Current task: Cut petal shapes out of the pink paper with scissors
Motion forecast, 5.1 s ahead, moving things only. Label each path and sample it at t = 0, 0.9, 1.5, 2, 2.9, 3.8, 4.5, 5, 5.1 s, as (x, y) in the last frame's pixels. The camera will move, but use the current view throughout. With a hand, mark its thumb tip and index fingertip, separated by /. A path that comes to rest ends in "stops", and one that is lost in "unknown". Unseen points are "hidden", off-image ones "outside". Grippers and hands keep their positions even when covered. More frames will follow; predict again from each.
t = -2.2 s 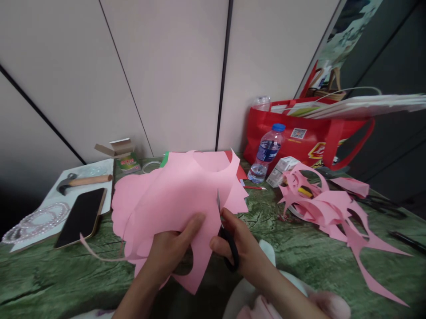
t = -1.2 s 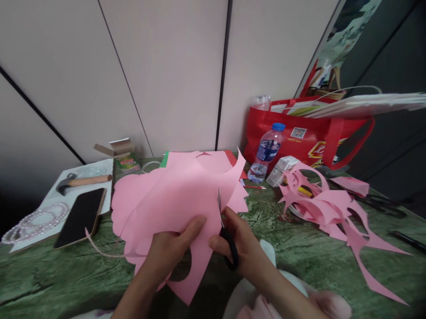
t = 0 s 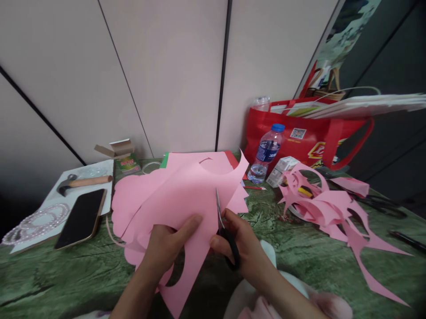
pink paper sheet with cutouts: (188, 203) (189, 200) (189, 197) (189, 194) (190, 196) stops
black-handled scissors: (222, 226) (221, 226) (222, 225) (221, 223) (227, 216) (231, 218) stops
left hand: (199, 213)/(198, 229) (198, 211)/(195, 215) (197, 207)/(181, 233) (191, 204)/(177, 214) (197, 209)/(178, 215) (201, 211)/(186, 217) stops
right hand: (203, 243)/(218, 232) (204, 238)/(212, 228) (204, 239)/(213, 229) (204, 232)/(212, 225) (214, 221)/(213, 223) (213, 229)/(219, 220) (212, 233)/(214, 217) (211, 233)/(221, 222) (211, 233)/(222, 223)

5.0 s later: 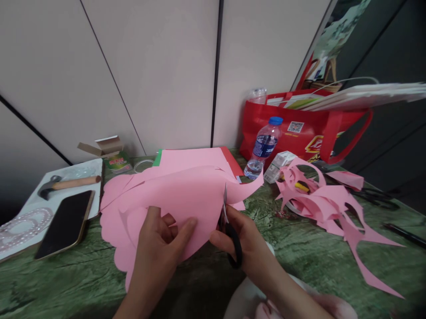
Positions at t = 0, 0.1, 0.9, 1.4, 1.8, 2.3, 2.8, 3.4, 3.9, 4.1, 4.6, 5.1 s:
left hand: (195, 217)/(176, 225) (195, 217)/(175, 225) (192, 216)/(169, 226) (189, 216)/(165, 228) (186, 215)/(162, 228) (185, 214)/(161, 225) (184, 215)/(161, 221) (183, 217)/(160, 226) stops
right hand: (204, 242)/(216, 226) (205, 242)/(217, 228) (203, 238)/(213, 229) (205, 235)/(213, 234) (205, 235)/(211, 236) (205, 234)/(214, 239) (205, 234)/(214, 240) (201, 240)/(212, 236) (202, 239)/(212, 235) (203, 238)/(212, 235) (201, 245)/(216, 238) (201, 241)/(216, 238)

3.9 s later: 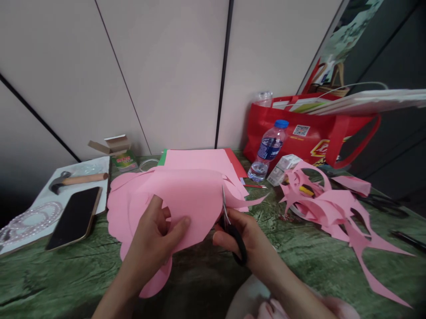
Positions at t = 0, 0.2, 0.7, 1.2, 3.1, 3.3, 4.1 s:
pink paper sheet with cutouts: (184, 198) (183, 198) (183, 199) (184, 199) (183, 196) (186, 197) (197, 198)
left hand: (188, 213)/(168, 221) (189, 213)/(167, 222) (188, 214)/(168, 222) (189, 212)/(168, 220) (183, 213)/(168, 184) unknown
right hand: (209, 235)/(218, 232) (209, 234)/(217, 232) (207, 241)/(221, 235) (208, 237)/(221, 236) (205, 240)/(217, 238) (205, 238)/(219, 239) (216, 220)/(223, 231)

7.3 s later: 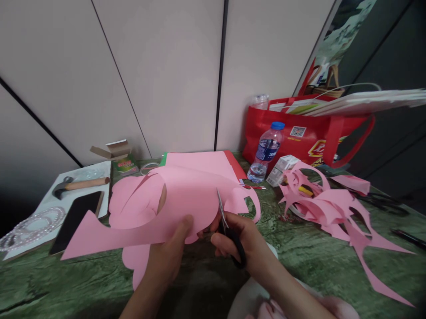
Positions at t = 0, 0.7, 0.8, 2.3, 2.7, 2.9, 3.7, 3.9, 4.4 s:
left hand: (188, 214)/(185, 206) (185, 216)/(179, 214) (184, 215)/(178, 213) unknown
right hand: (206, 239)/(214, 236) (205, 238)/(215, 239) (206, 239)/(215, 239) (206, 245)/(212, 240) (204, 241)/(209, 240) (204, 241)/(211, 240) (205, 251)/(213, 240) (205, 249)/(216, 241) (203, 246)/(214, 239)

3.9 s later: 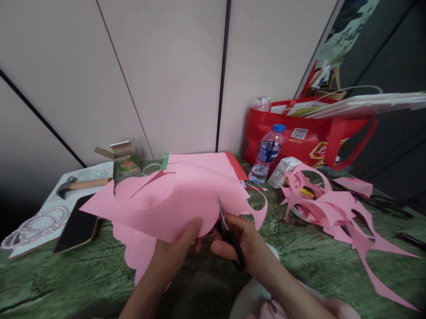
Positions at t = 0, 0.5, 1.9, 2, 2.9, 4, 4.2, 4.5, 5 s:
left hand: (200, 218)/(196, 245) (199, 217)/(195, 245) (197, 219)/(190, 244) (196, 220)/(189, 245) (197, 221)/(188, 243) (198, 222)/(189, 247) (198, 222)/(189, 247) (197, 224)/(187, 249) (196, 222)/(186, 243)
right hand: (208, 248)/(218, 240) (206, 245)/(216, 239) (216, 246)/(206, 216) (220, 245)/(204, 222) (216, 246)/(218, 243) (212, 240)/(219, 243) (212, 241)/(217, 242) (214, 243)/(222, 246) (211, 241)/(220, 249)

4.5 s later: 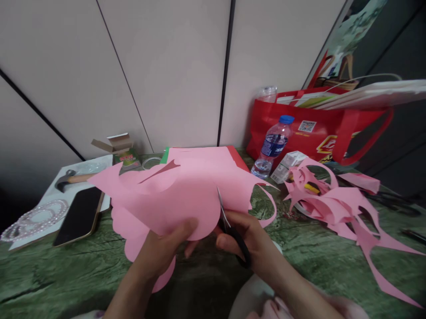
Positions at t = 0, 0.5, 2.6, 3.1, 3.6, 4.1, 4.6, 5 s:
pink paper sheet with cutouts: (190, 193) (189, 193) (195, 191) (195, 190) (195, 189) (198, 185) (200, 194) (199, 195)
left hand: (198, 219)/(186, 245) (196, 218)/(185, 239) (202, 216)/(188, 247) (201, 217)/(188, 241) (199, 216)/(185, 238) (195, 209)/(187, 218) (205, 216)/(193, 211) (204, 216)/(190, 200)
right hand: (216, 241)/(224, 243) (212, 238)/(222, 245) (211, 244)/(217, 242) (209, 243)/(213, 243) (206, 242)/(211, 244) (205, 242)/(203, 238) (208, 244)/(211, 240) (208, 244)/(213, 239)

